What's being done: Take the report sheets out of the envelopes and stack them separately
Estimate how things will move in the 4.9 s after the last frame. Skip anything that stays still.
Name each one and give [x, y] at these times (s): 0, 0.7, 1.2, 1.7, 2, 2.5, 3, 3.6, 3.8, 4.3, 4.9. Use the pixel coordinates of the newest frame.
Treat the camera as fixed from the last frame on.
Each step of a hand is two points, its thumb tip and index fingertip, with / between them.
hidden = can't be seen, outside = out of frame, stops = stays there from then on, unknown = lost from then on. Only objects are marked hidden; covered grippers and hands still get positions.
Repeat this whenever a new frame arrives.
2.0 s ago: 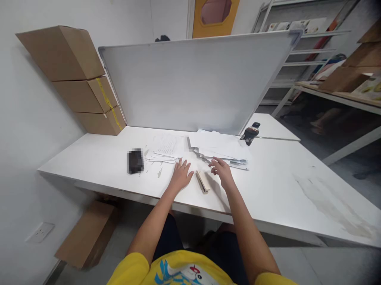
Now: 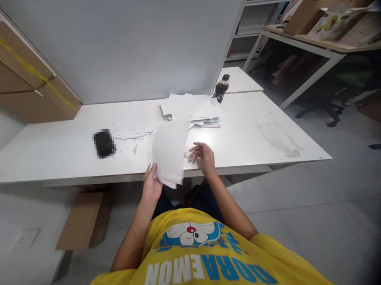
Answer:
plain white sheets: [171, 150] [196, 182] [205, 168] [210, 158] [208, 177] [212, 162] [212, 167] [214, 170] [198, 177] [243, 89] [195, 114]
report sheets with printed text: hidden hidden hidden hidden hidden hidden hidden hidden hidden [140, 126] [149, 130]
left hand: [157, 167]/[158, 164] [176, 182]/[176, 178] [176, 169]/[176, 171] [183, 163]/[183, 160] [181, 177]/[182, 186] [198, 175]/[197, 184] [199, 175]/[199, 183] [195, 179]/[196, 185] [185, 183]/[188, 188] [153, 136]/[144, 125] [150, 140]/[153, 139]
right hand: [207, 147]/[195, 147] [203, 194]/[202, 189] [223, 177]/[226, 168] [227, 161]/[227, 159] [231, 171]/[229, 169] [238, 159]/[236, 150] [189, 156]/[181, 155] [194, 162]/[182, 156] [202, 190]/[194, 176] [225, 121]/[225, 105] [185, 123]/[184, 126]

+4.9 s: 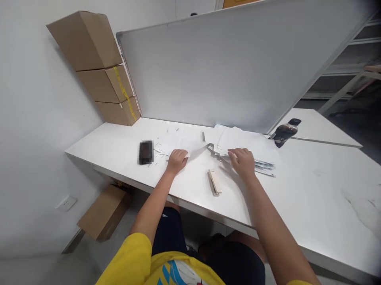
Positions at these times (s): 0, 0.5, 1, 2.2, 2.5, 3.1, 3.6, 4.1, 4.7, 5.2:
report sheets with printed text: [188, 146] [192, 147] [218, 137] [211, 201] [213, 255] [218, 250] [258, 213] [230, 194] [227, 228] [226, 208]
left hand: [186, 156]/[188, 156] [195, 162]/[194, 162] [193, 155]/[190, 146] [187, 193]/[191, 195] [208, 254]/[209, 241] [198, 247]/[213, 218] [216, 201]/[212, 194] [207, 191]/[199, 177] [190, 199]/[194, 184] [224, 170]/[226, 160]
right hand: [229, 151]/[226, 153] [199, 152]/[198, 143] [250, 152]/[244, 144] [233, 152]/[232, 146] [195, 144]/[200, 137] [259, 207]/[248, 196] [324, 270]/[289, 234] [257, 210]/[258, 202] [272, 244]/[266, 234] [254, 232]/[252, 222]

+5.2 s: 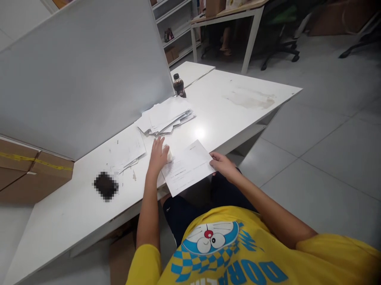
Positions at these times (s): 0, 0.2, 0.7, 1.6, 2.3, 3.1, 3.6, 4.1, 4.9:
report sheets with printed text: [188, 168] [193, 164] [192, 157] [169, 118] stops
report sheets with bordered form: [126, 151] [126, 151] [126, 151] [126, 151] [136, 155] [169, 167] [175, 175] [161, 201] [171, 193]
left hand: [167, 147]/[165, 139] [170, 145]/[168, 140] [167, 148]/[168, 145] [165, 152]/[167, 147] [143, 161]/[144, 156] [170, 186]/[168, 174] unknown
right hand: [211, 164]/[206, 159] [216, 161]/[210, 154] [212, 146]/[206, 140] [195, 115]/[197, 112] [196, 133]/[194, 131] [182, 179]/[179, 174] [195, 176]/[197, 178] [181, 192]/[182, 193] [190, 181]/[195, 184]

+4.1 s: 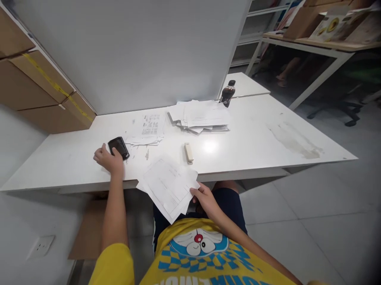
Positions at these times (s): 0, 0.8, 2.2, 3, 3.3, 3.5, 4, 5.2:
report sheets with bordered form: [168, 186] [178, 184] [144, 188] [156, 185] [159, 185] [164, 176] [166, 163] [180, 180]
left hand: [119, 148]/[115, 145] [158, 190]/[159, 188] [142, 208]/[139, 203] [146, 204]/[141, 202] [140, 201]/[137, 198] [144, 195]/[140, 193] [145, 175]/[143, 171] [152, 181]/[151, 180]
right hand: [189, 188]/[188, 189] [200, 182]/[202, 188] [159, 147]/[163, 139] [177, 188]/[178, 181] [181, 188]/[181, 187] [191, 181]/[190, 180] [190, 173]/[188, 172] [208, 178]/[207, 175]

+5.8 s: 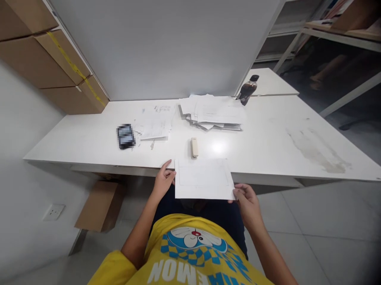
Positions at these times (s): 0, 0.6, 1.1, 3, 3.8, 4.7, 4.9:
report sheets with bordered form: [204, 179] [221, 173] [219, 167] [219, 112] stops
left hand: [176, 172]/[172, 161] [194, 168]/[195, 154] [197, 165]/[197, 152] [135, 133]/[116, 130] [133, 137]/[115, 130] [135, 140]/[121, 136] [139, 137]/[126, 131]
right hand: [233, 188]/[236, 187] [249, 185]/[252, 185] [244, 182]/[248, 182] [236, 123]/[239, 119] [239, 123]/[240, 120] unknown

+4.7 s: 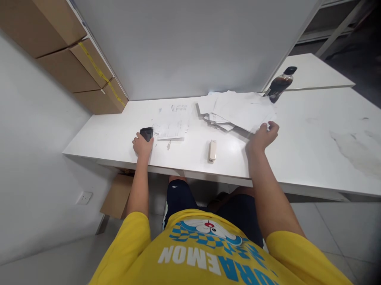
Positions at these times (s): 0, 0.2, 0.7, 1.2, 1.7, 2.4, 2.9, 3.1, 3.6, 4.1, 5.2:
faintly printed white sheet: [171, 126] [171, 126] [181, 133] [230, 180] [269, 173] [250, 177] [265, 195] hidden hidden hidden hidden
report sheet with dense table: [179, 108] [179, 108] [179, 108] [179, 108] [179, 108] [176, 116] [267, 172] [265, 185] [254, 183] [250, 186] [253, 182]
left hand: [152, 139]/[139, 134] [156, 136]/[144, 129] [174, 140]/[179, 132] [214, 179]/[226, 179] [244, 195]/[257, 182] [178, 122]/[175, 122] [239, 188]/[244, 187] [243, 200]/[252, 198] [222, 179]/[220, 172] [222, 181]/[218, 175] [216, 181]/[213, 180]

